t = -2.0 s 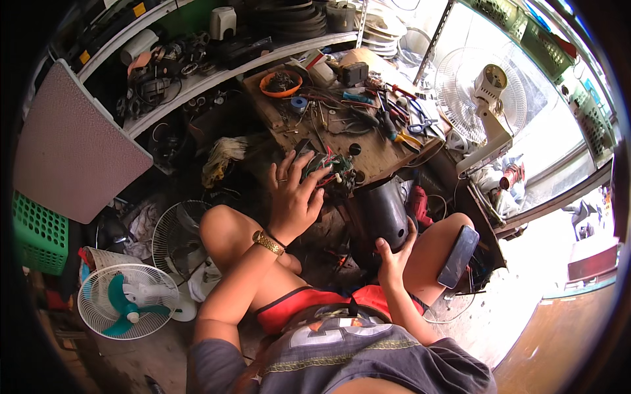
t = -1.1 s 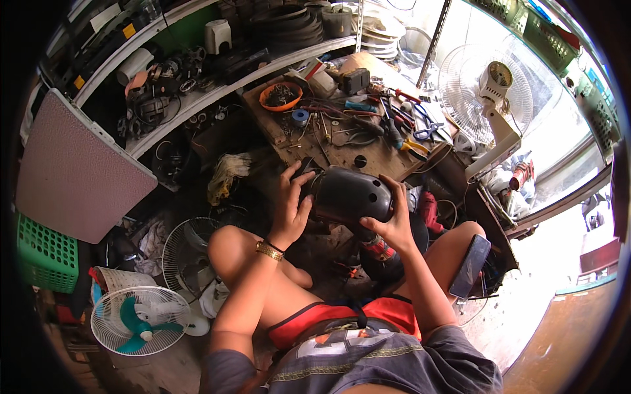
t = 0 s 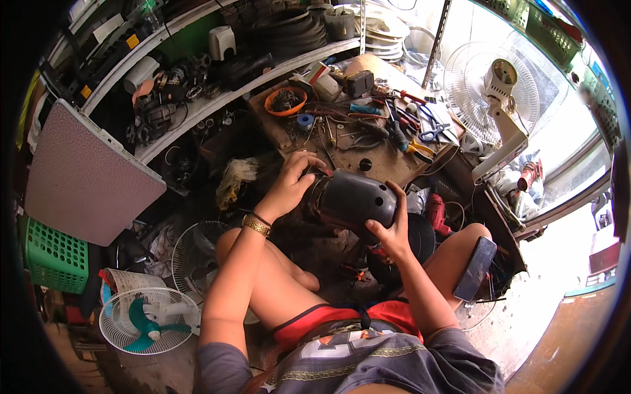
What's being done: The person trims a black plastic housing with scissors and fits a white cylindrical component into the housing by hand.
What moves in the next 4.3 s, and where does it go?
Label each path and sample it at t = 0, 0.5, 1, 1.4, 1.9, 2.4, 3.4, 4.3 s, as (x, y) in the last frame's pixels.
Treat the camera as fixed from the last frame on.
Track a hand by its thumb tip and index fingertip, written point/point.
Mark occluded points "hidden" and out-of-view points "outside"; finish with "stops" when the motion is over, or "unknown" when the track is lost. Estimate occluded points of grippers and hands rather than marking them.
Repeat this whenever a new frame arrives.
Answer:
black plastic motor housing: (357, 202) (351, 197) (338, 198) stops
left hand: (316, 181)/(321, 169) (310, 208)/(307, 204) (305, 213)/(285, 188) (300, 196)/(298, 178) (301, 191)/(298, 180) (302, 193)/(300, 180) (308, 182)/(310, 171) (323, 191)/(313, 166)
right hand: (368, 222)/(387, 185) (361, 215)/(381, 174) (344, 214)/(366, 173) (339, 216)/(362, 175) (336, 213)/(359, 170) (335, 217)/(362, 175) (339, 227)/(361, 179) (348, 227)/(362, 183)

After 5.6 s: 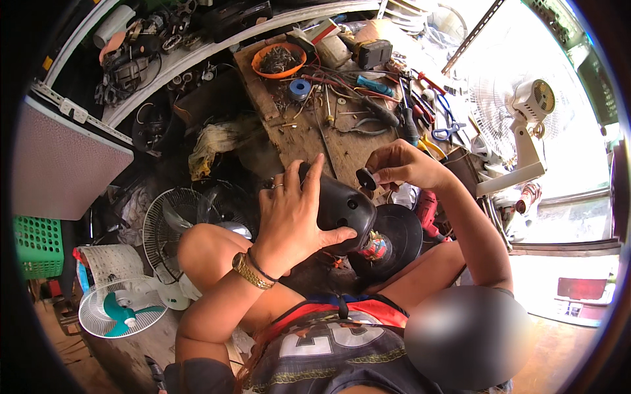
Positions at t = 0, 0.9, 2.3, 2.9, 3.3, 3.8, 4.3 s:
small black knob: (366, 179) (352, 196) (357, 194) hidden hidden hidden hidden
left hand: (348, 232)/(317, 155) (351, 226)/(317, 155) (355, 223)/(322, 157) (351, 225)/(307, 161) (351, 224)/(312, 163) (342, 215)/(308, 170) (335, 217)/(307, 175)
right hand: (373, 182)/(371, 180) (365, 196)/(369, 188) (360, 197)/(370, 186) (310, 160)/(318, 157) (315, 152)/(329, 155) (338, 205)/(332, 182) (334, 206)/(326, 186)

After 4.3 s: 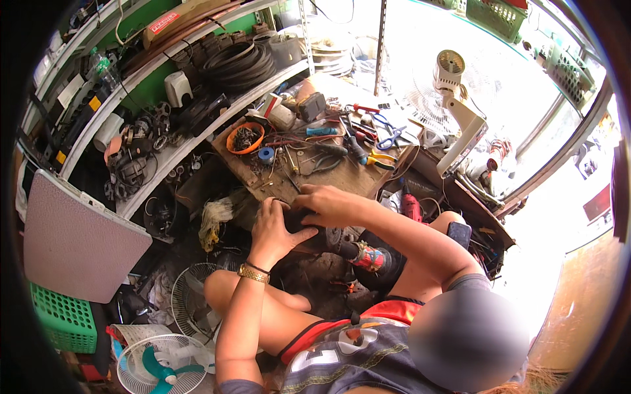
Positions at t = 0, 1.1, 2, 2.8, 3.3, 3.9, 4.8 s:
white cylindrical knob: hidden hidden (320, 191) (316, 210) stops
left hand: (314, 232)/(284, 209) (317, 244)/(280, 216) (322, 229)/(285, 208) (326, 229)/(285, 207) stops
right hand: (308, 223)/(298, 211) (359, 120)/(357, 119) (326, 196)/(316, 185) (318, 218)/(313, 205) (327, 213)/(317, 204) (327, 218)/(326, 199) (327, 219)/(311, 201)

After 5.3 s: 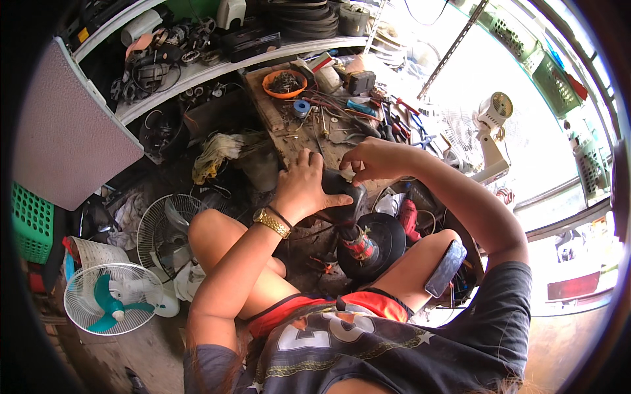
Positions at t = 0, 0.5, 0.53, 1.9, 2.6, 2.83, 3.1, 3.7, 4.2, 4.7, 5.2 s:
white cylindrical knob: (348, 173) (351, 176) (352, 178) (359, 186) (365, 196) (357, 186) (343, 181) (350, 177) (359, 177) (353, 182) (347, 185)
left hand: (348, 202)/(313, 165) (349, 207)/(314, 166) (350, 207)/(315, 166) (340, 229)/(346, 176) (342, 233)/(352, 182) (339, 229)/(348, 175) (320, 195)/(314, 148) (324, 197)/(321, 166) (336, 203)/(322, 154) (333, 202)/(322, 157) (332, 202)/(316, 165)
right hand: (353, 187)/(345, 169) (355, 186)/(354, 172) (355, 187)/(355, 173) (355, 179)/(355, 196) (355, 183)/(357, 191) (355, 183)/(354, 170) (352, 194)/(330, 177) (355, 181)/(341, 167) (364, 184)/(350, 167) (360, 193)/(346, 174) (356, 194)/(343, 177)

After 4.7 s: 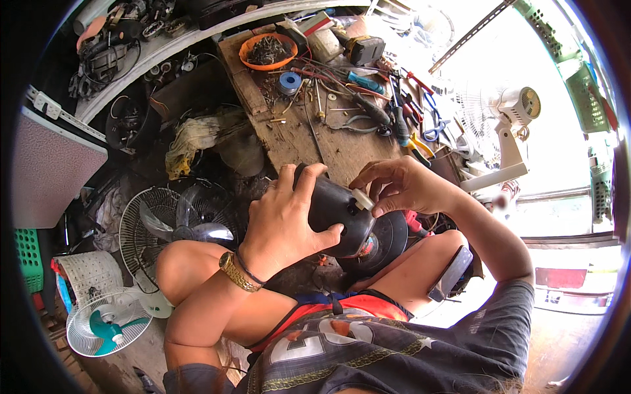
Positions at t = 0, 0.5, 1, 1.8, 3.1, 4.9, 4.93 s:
black plastic motor housing: (336, 215) (334, 216) (331, 217) (329, 220) (363, 234) (386, 253) (388, 255)
white cylindrical knob: (362, 200) (354, 207) (351, 214) (364, 141) stops
blue-handled scissors: (431, 122) (431, 122) (431, 122) (431, 122) (431, 122) (464, 299) (458, 303)
left hand: (335, 226)/(320, 167) (333, 226)/(312, 178) (335, 229)/(312, 182) (304, 245)/(322, 187) (337, 220)/(318, 178) (384, 258)/(385, 236) (385, 259)/(386, 236)
right hand: (372, 218)/(352, 188) (366, 221)/(349, 197) (361, 229)/(352, 208) (350, 215)/(366, 151) (359, 273)/(401, 213) (448, 295)/(447, 285) (442, 302)/(441, 294)

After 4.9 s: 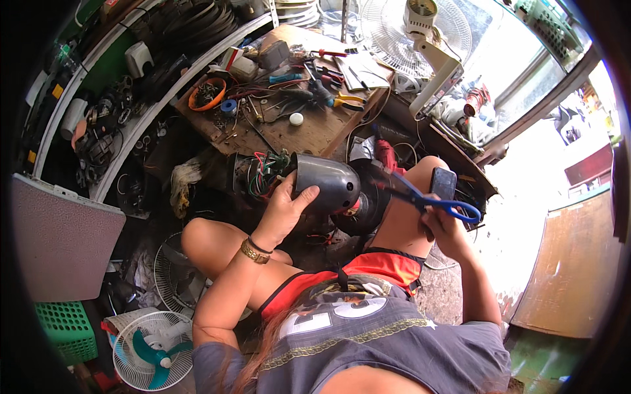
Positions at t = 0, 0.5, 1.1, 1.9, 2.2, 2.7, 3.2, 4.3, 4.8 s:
blue-handled scissors: (426, 201) (386, 209) (382, 199) (376, 194) (377, 198) (373, 209) (374, 191) stops
left hand: (320, 186)/(320, 171) (326, 192)/(329, 180) (337, 194)/(333, 190) (343, 196)/(338, 191) (343, 196)/(337, 193) (342, 196)/(336, 193) (342, 194)/(336, 189) (339, 197)/(335, 190) (342, 188)/(339, 186)
right hand: (425, 215)/(420, 209) (415, 231)/(416, 228) (385, 219)/(395, 218) (374, 203)/(385, 199) (371, 200)/(379, 201) (372, 201)/(368, 219) (375, 201)/(385, 195) (383, 198)/(392, 191) (373, 195)/(383, 189)

